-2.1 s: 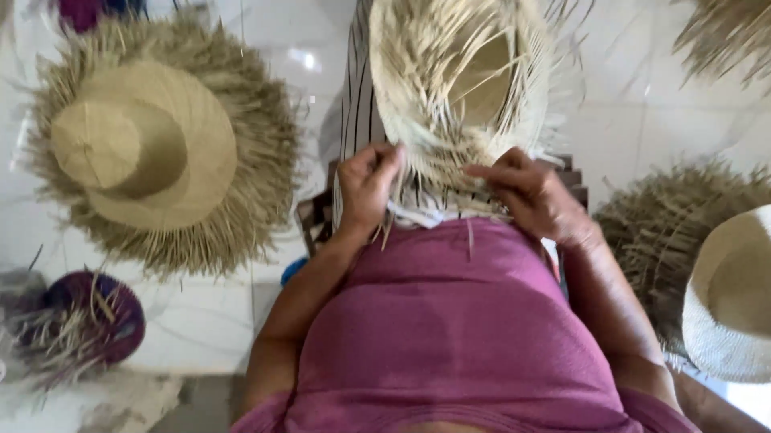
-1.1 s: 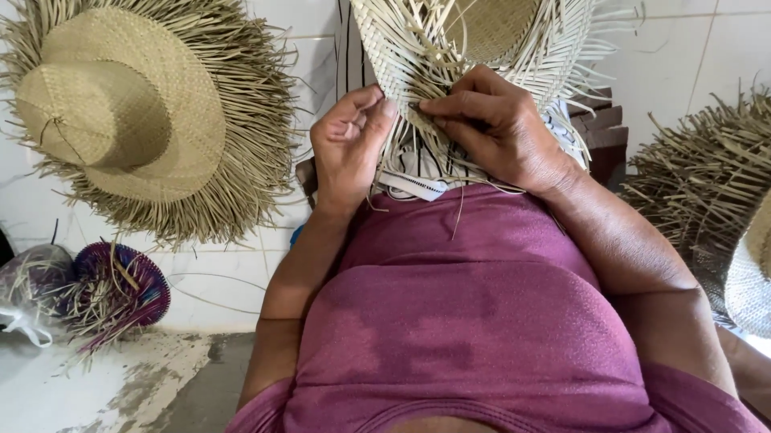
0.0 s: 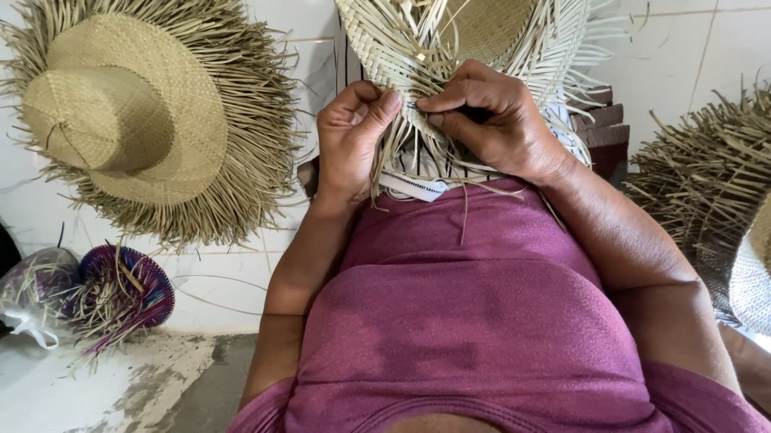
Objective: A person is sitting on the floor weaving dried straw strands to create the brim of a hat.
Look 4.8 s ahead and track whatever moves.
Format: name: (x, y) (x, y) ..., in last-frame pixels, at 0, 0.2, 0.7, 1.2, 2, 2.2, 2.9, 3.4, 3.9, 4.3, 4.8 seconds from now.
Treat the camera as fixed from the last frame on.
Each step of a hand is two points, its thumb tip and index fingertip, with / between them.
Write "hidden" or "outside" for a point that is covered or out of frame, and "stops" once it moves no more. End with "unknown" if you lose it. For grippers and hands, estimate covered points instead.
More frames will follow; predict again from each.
partly woven straw hat: (465, 26) (465, 27) (468, 25) (475, 24) (476, 19) (480, 19) (474, 20) (472, 20) stops
left hand: (394, 105)/(390, 101) (399, 107)/(394, 106) (400, 108)/(401, 100) (401, 105)/(406, 118) (378, 129)/(386, 126) (381, 143)/(385, 143) (404, 111)/(393, 100) (379, 104)/(364, 80) (406, 102)/(409, 108) (405, 105)/(405, 116) (392, 106)/(393, 97)
right hand: (433, 123)/(425, 111) (431, 122)/(426, 108) (427, 119)/(428, 114) (425, 118)/(434, 117) (428, 117)/(431, 106) (428, 117)/(431, 106) (425, 123)/(431, 112) (435, 119)/(422, 107) (452, 123)/(421, 108) (501, 136)/(468, 121) (478, 130)/(466, 120)

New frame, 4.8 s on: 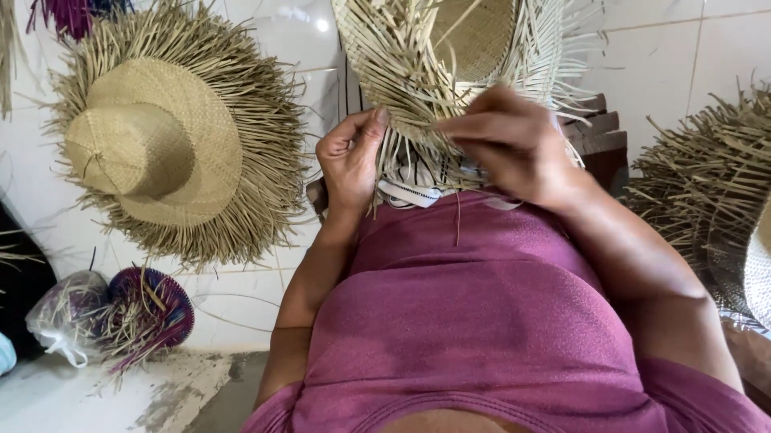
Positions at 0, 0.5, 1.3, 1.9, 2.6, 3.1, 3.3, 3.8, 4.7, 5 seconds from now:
partly woven straw hat: (451, 41) (452, 46) (444, 51) (449, 46) (455, 48) (455, 48) (454, 50) (456, 48) outside outside
left hand: (386, 122)/(387, 114) (387, 124)/(385, 112) (389, 133)/(386, 125) (391, 136)/(383, 111) (375, 128)/(372, 102) (380, 148)/(377, 151) (374, 125)/(386, 125) (369, 192)/(361, 197) (387, 150)/(388, 145) (387, 132)/(386, 134)
right hand: (467, 141)/(454, 132) (429, 140)/(418, 131) (427, 144)/(418, 135) (420, 137)/(412, 120) (421, 139)/(420, 131) (419, 136)/(420, 132) (420, 136)/(421, 132) (421, 136)/(423, 133) (423, 141)/(421, 130) (421, 146)/(418, 137)

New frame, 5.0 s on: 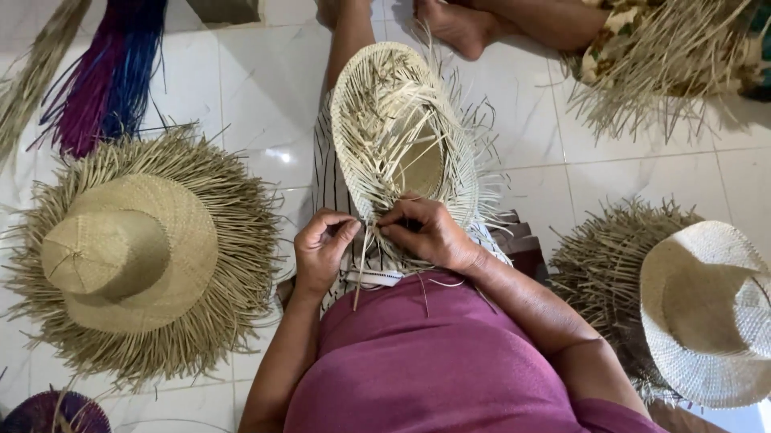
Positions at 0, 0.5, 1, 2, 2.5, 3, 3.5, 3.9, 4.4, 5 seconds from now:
partly woven straw hat: (404, 142) (404, 143) (404, 153) (395, 168) (381, 165) (373, 166) (370, 167) (359, 168) (390, 154) (393, 148)
left hand: (359, 224)/(357, 225) (367, 227)/(361, 222) (363, 218)/(352, 204) (352, 216)/(350, 217) (345, 210)/(342, 217) (334, 210)/(334, 215) (330, 213)/(331, 212) (305, 193)/(296, 173) (311, 242)/(281, 177) (281, 253)/(279, 232)
right hand: (385, 234)/(383, 227) (386, 235)/(383, 231) (388, 225)/(381, 218) (411, 225)/(386, 213) (415, 224)/(396, 209) (409, 198)/(400, 195) (429, 166)/(425, 162) (403, 202)/(395, 194) (421, 184)/(418, 175) (425, 184)/(421, 177)

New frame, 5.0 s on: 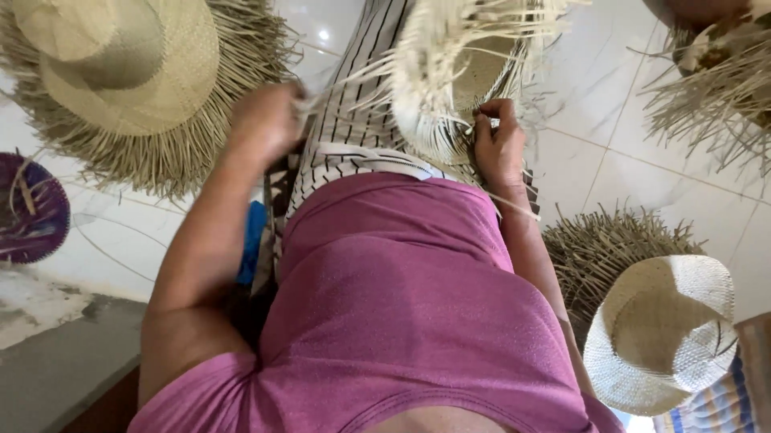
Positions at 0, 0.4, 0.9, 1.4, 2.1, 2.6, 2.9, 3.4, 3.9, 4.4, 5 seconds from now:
partly woven straw hat: (467, 60) (475, 80) (511, 69) (500, 67) (472, 43) (481, 43) (479, 36) (479, 28) (481, 28) (474, 24) (450, 21)
left hand: (294, 130)/(298, 104) (413, 64)/(403, 66) (418, 105)/(432, 97) (406, 99)/(422, 99) (418, 102)/(420, 94) (420, 96)/(426, 83) (424, 93)/(428, 82) (428, 97)/(430, 87) (422, 95)/(423, 91) (420, 105)/(424, 104) (408, 108)/(427, 108)
right hand: (481, 118)/(481, 109) (478, 134)/(478, 126) (483, 153)/(481, 154) (443, 132)/(440, 112) (437, 132)/(430, 112) (448, 131)/(443, 110) (447, 133)/(442, 111) (448, 132)/(440, 110) (447, 132)/(435, 109) (444, 134)/(434, 117) (458, 137)/(435, 121)

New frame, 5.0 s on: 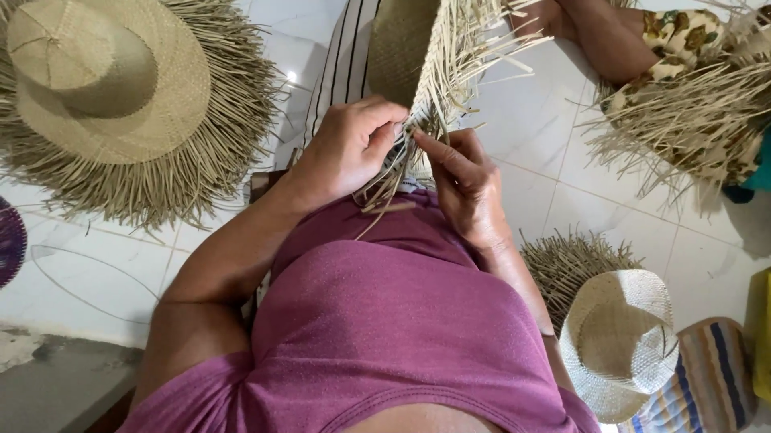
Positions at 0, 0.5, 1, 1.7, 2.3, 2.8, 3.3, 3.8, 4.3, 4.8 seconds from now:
partly woven straw hat: (434, 54) (437, 60) (430, 55) (443, 50) (448, 47) (446, 48) (450, 49) (454, 50) (453, 54) (450, 57)
left hand: (394, 123)/(411, 125) (404, 124)/(419, 119) (399, 124)/(414, 130) (403, 128)/(417, 68) (402, 105)/(417, 112) (416, 127)/(422, 132) (400, 110)/(417, 127) (410, 124)/(419, 128) (391, 319)/(377, 294) (413, 127)/(419, 134)
right hand: (435, 154)/(417, 137) (433, 149)/(425, 129) (430, 148)/(423, 136) (427, 140)/(432, 137) (429, 140)/(432, 137) (431, 143)/(432, 142) stops

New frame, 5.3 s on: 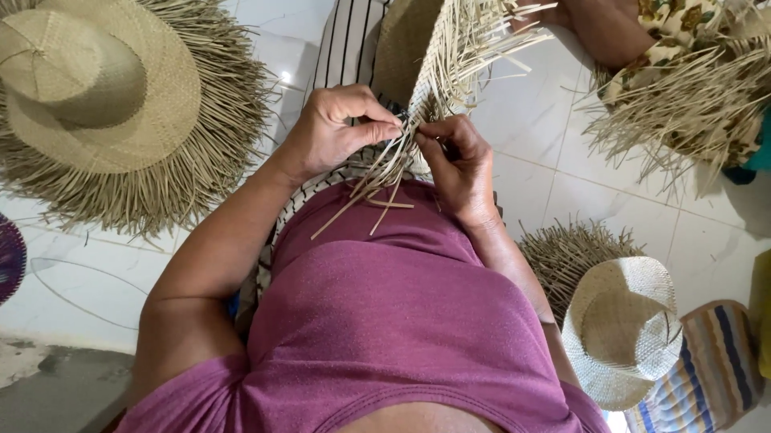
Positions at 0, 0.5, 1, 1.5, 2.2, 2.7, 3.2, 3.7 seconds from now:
partly woven straw hat: (436, 51) (432, 51) (434, 50) (428, 52) (426, 63) (424, 76) (439, 82) (438, 83)
left hand: (398, 135)/(398, 127) (394, 122)/(393, 121) (393, 124)/(391, 124) (398, 127)/(399, 113) (386, 129)/(384, 141) (355, 109)/(364, 115) (363, 115)/(374, 104) (379, 119)/(376, 109)
right hand: (417, 138)/(420, 132) (416, 142)/(420, 141) (414, 146)/(421, 142) (411, 147)/(416, 146) (418, 152)/(397, 127) (464, 158)/(467, 133) (403, 146)/(392, 129) (401, 149)/(392, 129)

